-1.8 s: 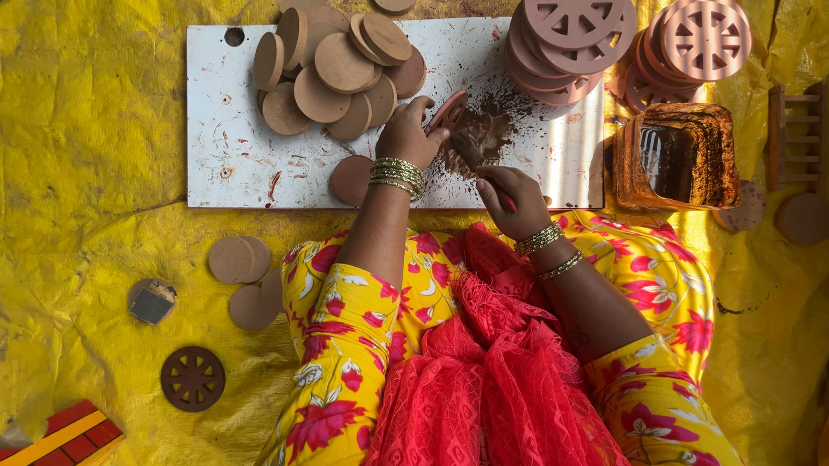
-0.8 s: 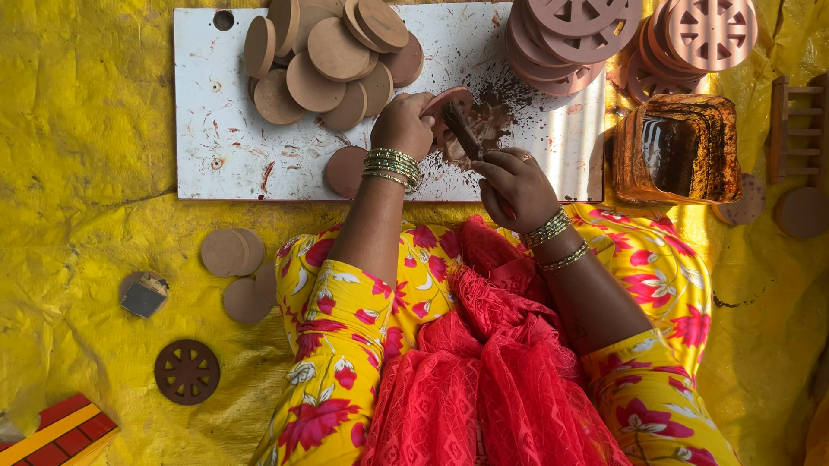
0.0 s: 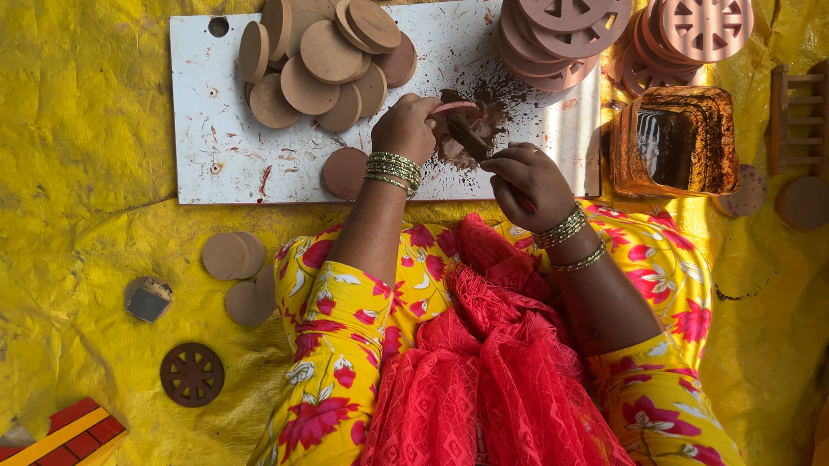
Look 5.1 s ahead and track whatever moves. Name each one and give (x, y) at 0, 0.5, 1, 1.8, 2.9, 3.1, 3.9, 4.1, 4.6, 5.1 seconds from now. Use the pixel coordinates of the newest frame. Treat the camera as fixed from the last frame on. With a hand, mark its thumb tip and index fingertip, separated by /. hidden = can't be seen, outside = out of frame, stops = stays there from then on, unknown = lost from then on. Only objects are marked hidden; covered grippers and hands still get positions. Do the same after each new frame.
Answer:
reddish-brown spoked toy wheel: (452, 111) (458, 114) (440, 115) (447, 106) (445, 125) (440, 131) (422, 159) (413, 158) (436, 116) (444, 125)
red-handled paintbrush: (487, 159) (490, 161) (491, 154) (501, 138) (699, 166) (723, 165) (692, 214) (712, 211) (523, 143) (495, 145)
left hand: (431, 121)/(437, 105) (437, 123)/(446, 108) (425, 114)/(426, 95) (434, 118)/(438, 100) (433, 133)/(428, 102) (422, 151)/(421, 109) (425, 190)/(397, 128) (424, 184)/(387, 132) (425, 136)/(414, 85) (425, 125)/(428, 98)
right hand: (497, 181)/(482, 166) (496, 179)/(483, 164) (498, 176)/(488, 159) (513, 139)/(499, 133) (704, 155)/(710, 160) (758, 161)/(744, 168) (710, 186)/(691, 207) (787, 211)/(739, 214) (548, 146)/(537, 137) (504, 153)/(499, 144)

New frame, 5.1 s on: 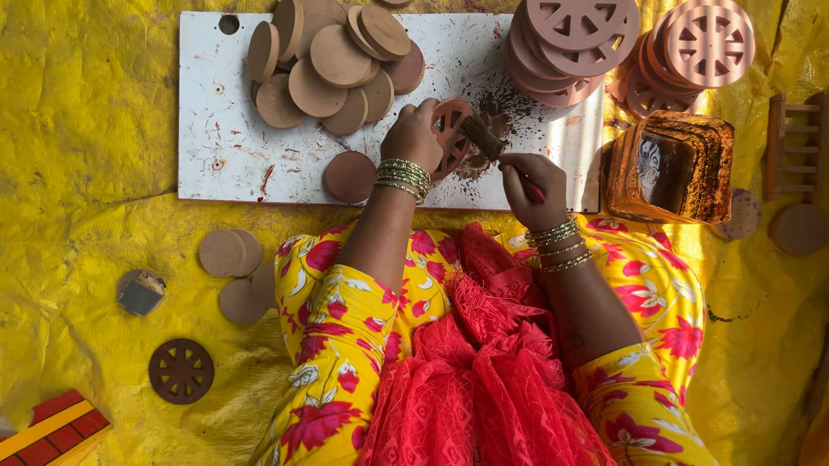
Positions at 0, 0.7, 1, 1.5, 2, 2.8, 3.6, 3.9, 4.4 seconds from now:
red-handled paintbrush: (500, 158) (504, 160) (511, 165) (611, 180) (709, 196) hidden (693, 237) (703, 236) (507, 169)
left hand: (430, 134)/(436, 107) (434, 140)/(440, 111) (434, 136)/(435, 103) (440, 133)/(434, 118) (431, 147)/(422, 131) (431, 138)/(423, 122) (430, 137)/(423, 120) (428, 134)/(422, 122) (435, 129)/(430, 123)
right hand: (508, 166)/(503, 157) (511, 170)/(509, 162) (521, 173)/(516, 163) (735, 178)/(722, 181) (700, 180)/(685, 201) (695, 206)/(677, 234) (697, 208)/(686, 231) (726, 198)/(702, 218) (514, 175)/(512, 163)

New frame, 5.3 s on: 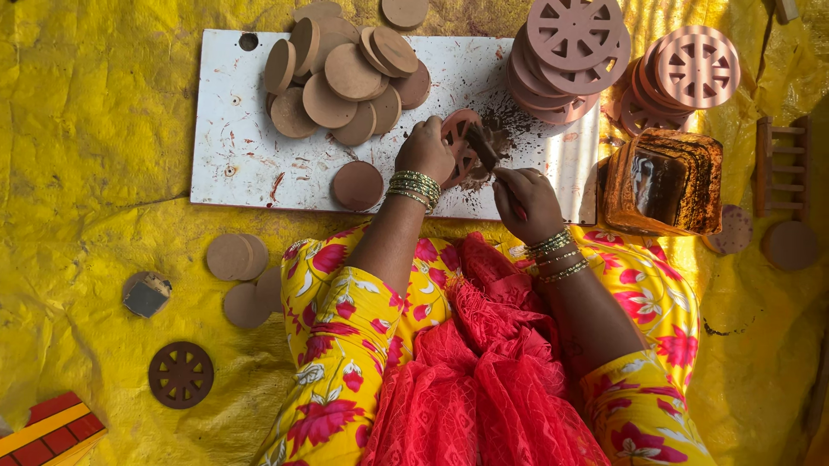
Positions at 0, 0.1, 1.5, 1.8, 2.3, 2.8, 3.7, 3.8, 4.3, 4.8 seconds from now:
red-handled paintbrush: (496, 168) (497, 167) (516, 169) (520, 164) (525, 163) (516, 171) (506, 175) (512, 172) (511, 168) (507, 160)
left hand: (444, 141)/(439, 129) (444, 142)/(439, 129) (438, 146)/(432, 129) (446, 153)/(438, 132) (455, 158)/(443, 135) (460, 158)/(441, 135) (439, 152)/(434, 130) (438, 151)/(433, 131) (442, 151)/(438, 130) (439, 139)/(434, 108)
right hand: (499, 185)/(498, 171) (499, 184)/(499, 168) (522, 177)/(514, 171) (524, 167)/(517, 165) (534, 163)/(523, 164) (527, 170)/(517, 170) (507, 188)/(506, 177) (513, 186)/(511, 174) (513, 181)/(512, 169) (506, 173)/(509, 157)

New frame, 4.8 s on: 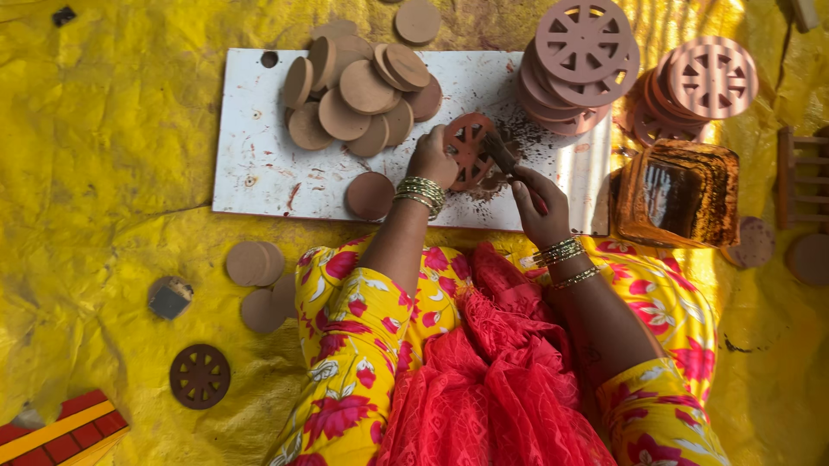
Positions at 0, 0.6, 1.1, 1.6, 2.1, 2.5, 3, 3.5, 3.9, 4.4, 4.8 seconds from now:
reddish-brown spoked toy wheel: (468, 150) (461, 150) (482, 144) (481, 149) (486, 156) (486, 156) (486, 160) (470, 142) (470, 143) (481, 152) (478, 148)
red-handled paintbrush: (514, 172) (519, 180) (571, 172) (544, 179) (553, 173) (552, 161) (566, 156) (538, 173) (540, 183) (556, 158) (552, 159)
left hand: (449, 151)/(444, 121) (450, 142)/(443, 139) (457, 140)/(461, 125) (474, 162)/(472, 134) (466, 160)/(470, 148) (470, 157)/(474, 141) (474, 157)/(472, 144) (451, 137)/(446, 128) (453, 141)/(449, 129) (467, 148)/(470, 136) (465, 149)/(467, 133)
right hand: (513, 185)/(516, 169) (525, 189)/(518, 182) (596, 175)/(582, 171) (552, 190)/(550, 183) (563, 166)/(552, 167) (566, 159)/(555, 160) (578, 157)/(566, 158) (539, 168)/(535, 170) (540, 177)/(539, 180) (573, 155)/(560, 157) (567, 157)/(554, 159)

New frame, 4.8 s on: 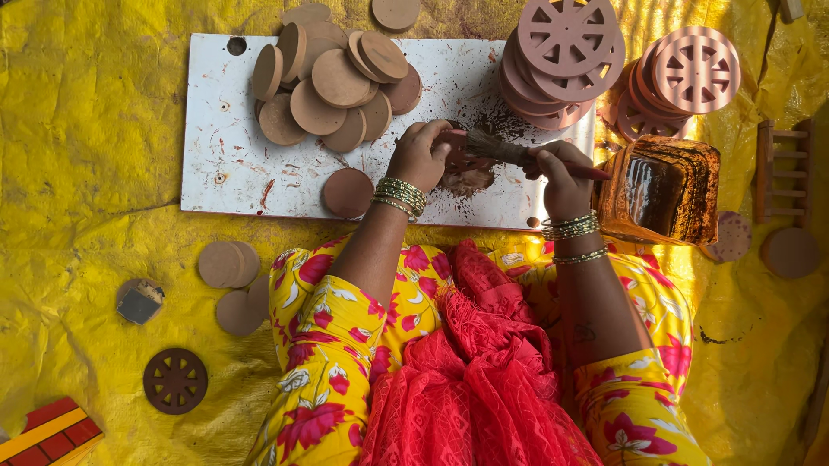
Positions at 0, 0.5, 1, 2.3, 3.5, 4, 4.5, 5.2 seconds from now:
red-handled paintbrush: (534, 158) (519, 167) (507, 167) (520, 164) (506, 165) (508, 171) (511, 172) (517, 167)
right hand: (550, 156)/(536, 158) (520, 169)/(520, 163) (507, 175)/(510, 151) (521, 161)/(513, 150) (509, 172)/(502, 160) (506, 179)/(501, 164) (510, 174)/(505, 162) (519, 170)/(513, 159)

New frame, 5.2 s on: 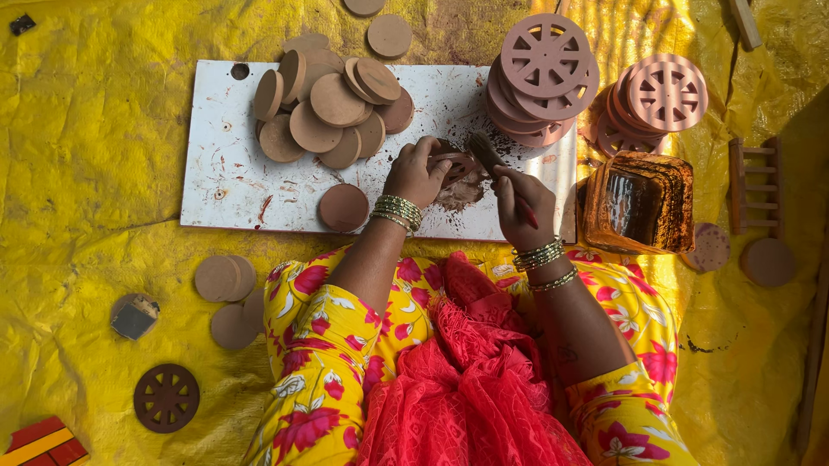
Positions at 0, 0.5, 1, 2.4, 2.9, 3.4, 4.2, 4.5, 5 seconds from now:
red-handled paintbrush: (501, 177) (496, 178) (489, 184) (498, 177) (481, 183) (484, 194) (481, 190) (496, 182) (509, 178)
right hand: (503, 180)/(497, 170) (501, 183)/(494, 172) (493, 190)/(488, 177) (497, 183)/(492, 170) (480, 199)/(475, 182) (483, 205)/(479, 177) (477, 202)/(475, 173) (499, 191)/(495, 170) (513, 184)/(509, 164)

